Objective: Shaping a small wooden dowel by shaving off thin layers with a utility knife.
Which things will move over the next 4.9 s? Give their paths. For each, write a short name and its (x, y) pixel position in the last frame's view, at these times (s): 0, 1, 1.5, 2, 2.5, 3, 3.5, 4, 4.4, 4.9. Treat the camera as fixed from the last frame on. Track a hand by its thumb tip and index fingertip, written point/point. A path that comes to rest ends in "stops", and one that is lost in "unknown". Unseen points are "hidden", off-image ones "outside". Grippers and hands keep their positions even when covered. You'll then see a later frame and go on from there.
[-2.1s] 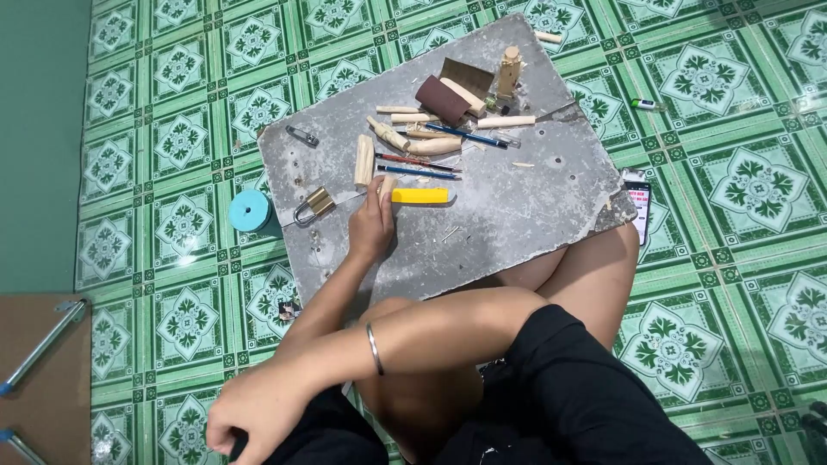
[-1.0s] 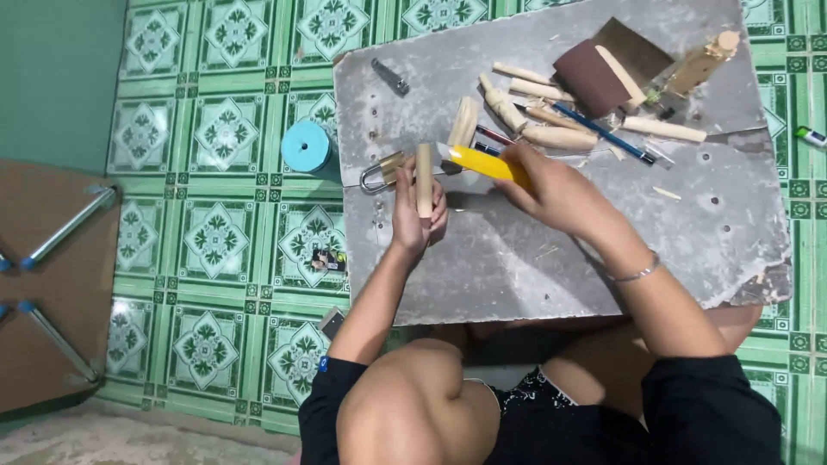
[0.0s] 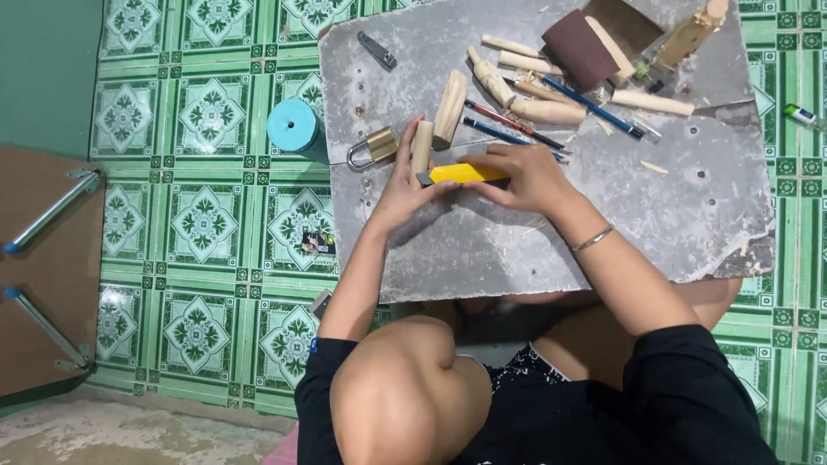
yellow utility knife: (470, 173) (472, 170) (473, 170) (469, 167) (468, 169) (464, 159) (465, 161) (474, 154) (488, 139) (474, 159)
left hand: (455, 181)/(414, 106) (453, 174)/(407, 106) (455, 184)/(417, 111) (447, 172)/(406, 106) (448, 170)/(401, 102) (452, 163)/(411, 109) (449, 159)/(418, 110) (408, 146)/(422, 128) (415, 148)/(405, 130) (421, 154)/(415, 134)
right hand: (466, 186)/(467, 164) (468, 179)/(463, 156) (469, 179)/(464, 154) (465, 177)/(462, 152) (464, 178)/(459, 152) (460, 172)/(460, 145) (463, 174)/(464, 147) (472, 167)/(477, 141) (484, 151)/(488, 128) (472, 172)/(474, 148)

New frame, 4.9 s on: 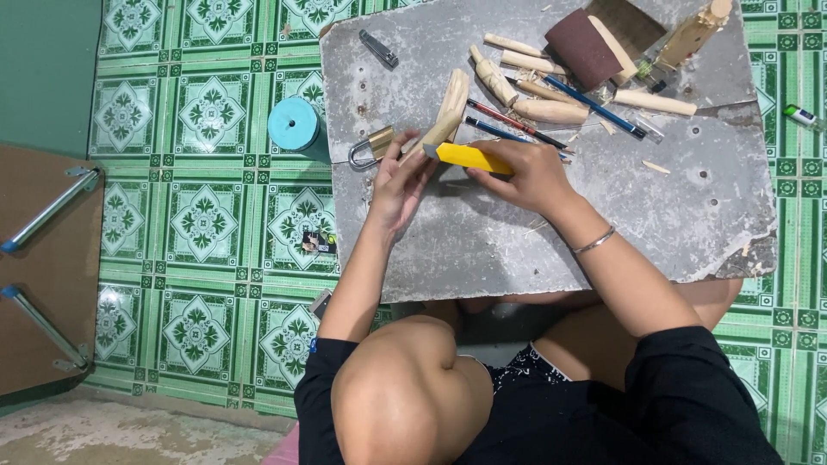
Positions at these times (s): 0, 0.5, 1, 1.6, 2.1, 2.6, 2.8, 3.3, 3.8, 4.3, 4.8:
short wooden dowel: (430, 139) (427, 136) (429, 136) (426, 136) (433, 150) (427, 152) stops
yellow utility knife: (474, 158) (491, 131) (489, 135) (475, 150) (474, 165) stops
left hand: (421, 153)/(415, 133) (420, 155)/(421, 125) (417, 156)/(422, 128) (419, 161)/(424, 135) (437, 173)/(423, 128) (454, 178)/(415, 110) (454, 175)/(419, 112) (457, 178)/(416, 111) (454, 171)/(418, 117) (458, 176)/(417, 111) (450, 172)/(413, 111)
right hand: (472, 171)/(474, 147) (490, 147)/(493, 123) (486, 150)/(491, 126) (476, 164)/(478, 141) (468, 175)/(470, 153) (469, 185)/(468, 160) (470, 180)/(470, 155) stops

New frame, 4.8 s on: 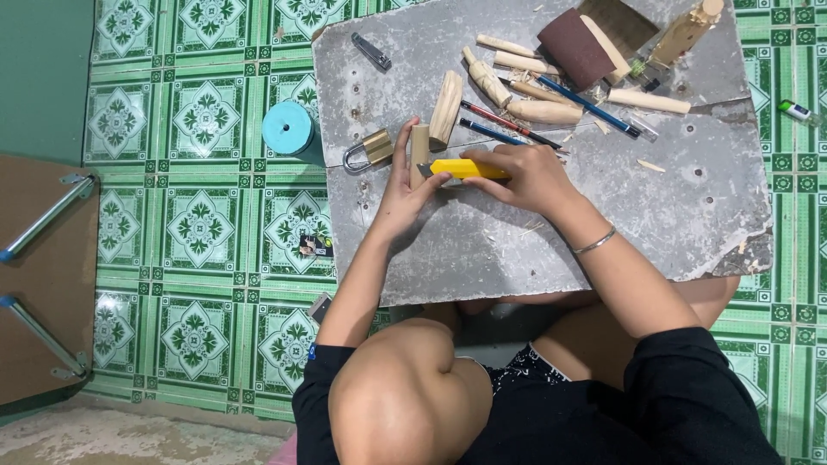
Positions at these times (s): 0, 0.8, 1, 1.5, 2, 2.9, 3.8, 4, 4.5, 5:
left hand: (446, 174)/(408, 114) (445, 177)/(409, 117) (443, 177)/(412, 120) (446, 171)/(410, 108) (452, 175)/(408, 107) (450, 175)/(411, 111) (444, 177)/(408, 115) (444, 163)/(417, 115) (454, 179)/(425, 121) (459, 176)/(414, 112)

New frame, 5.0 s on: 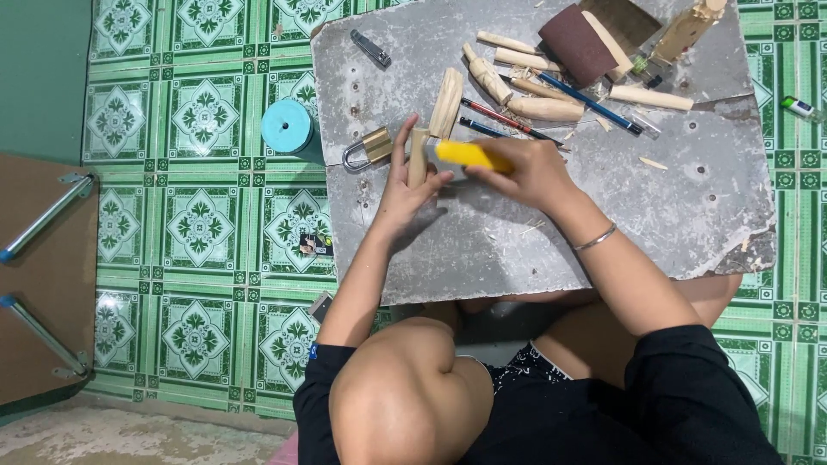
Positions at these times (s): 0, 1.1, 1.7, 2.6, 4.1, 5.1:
yellow utility knife: (473, 155) (465, 175) stops
left hand: (460, 173)/(415, 108) (448, 189)/(425, 123) (449, 173)/(418, 114) (451, 176)/(415, 111) (446, 176)/(423, 132) (451, 171)/(426, 123)
right hand: (471, 167)/(473, 144) (465, 185)/(464, 163) (462, 182)/(463, 159) (464, 183)/(465, 162) (467, 179)/(467, 159) (461, 182)/(463, 160)

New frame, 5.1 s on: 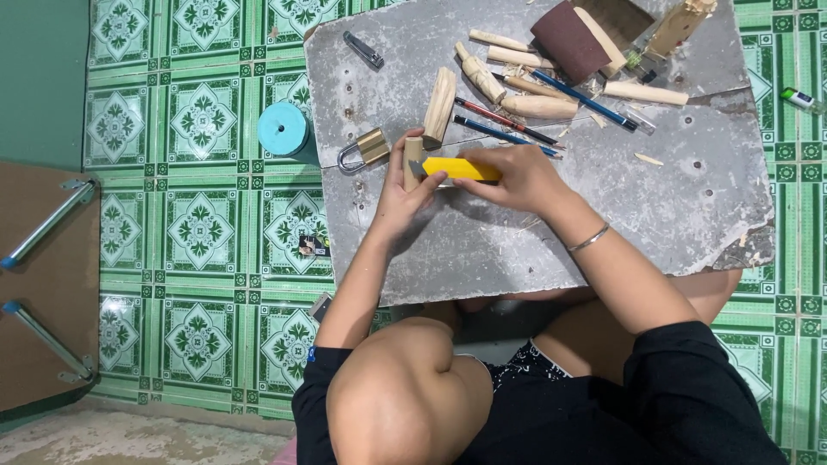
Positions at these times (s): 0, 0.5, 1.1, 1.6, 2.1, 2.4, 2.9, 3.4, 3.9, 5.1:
yellow utility knife: (461, 169) (457, 163) (458, 163) (458, 165) (459, 172) (456, 174) (462, 152) (460, 177) (452, 173) (451, 170)
left hand: (448, 168)/(422, 120) (439, 164)/(435, 139) (436, 164)/(424, 130) (436, 167)/(421, 135) (443, 176)/(414, 125) (442, 175)/(410, 124) (442, 174)/(402, 125) (425, 164)/(416, 126) (430, 175)/(398, 122) (422, 170)/(396, 136)

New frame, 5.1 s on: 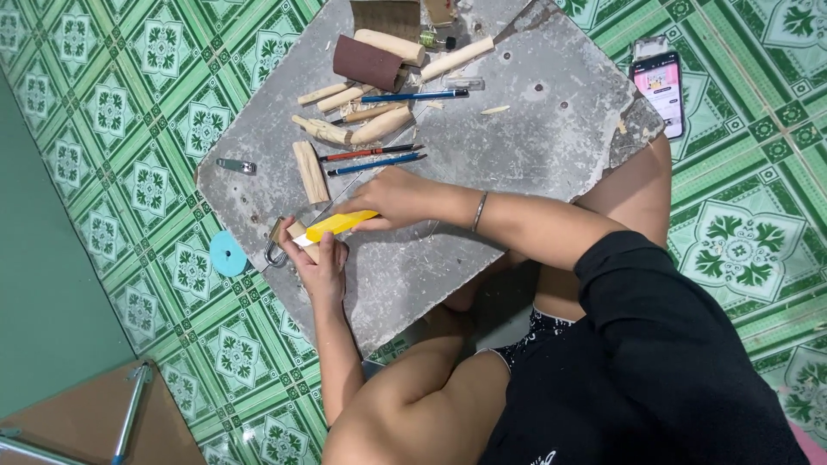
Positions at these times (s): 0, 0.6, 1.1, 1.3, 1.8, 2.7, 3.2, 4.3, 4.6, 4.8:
yellow utility knife: (341, 223) (347, 207) (348, 210) (346, 211) (345, 212) (343, 213) (343, 213) (319, 222) (325, 229) (344, 248)
left hand: (325, 233)/(289, 220) (329, 233)/(293, 208) (330, 237)/(293, 211) (328, 238)/(293, 212) (327, 239)/(292, 213) (322, 237)/(287, 215) (321, 238)/(287, 216) (304, 236)/(275, 211) (305, 238)/(272, 214) (324, 247)/(272, 231)
right hand: (356, 229)/(340, 215) (720, 55)/(689, 59) (665, 107)/(676, 76) (667, 106)/(682, 70) (663, 112)/(677, 76) (658, 120)/(674, 103) (653, 114)/(679, 104) (360, 247)/(318, 215) (336, 231)/(311, 224) (345, 258)/(332, 247)

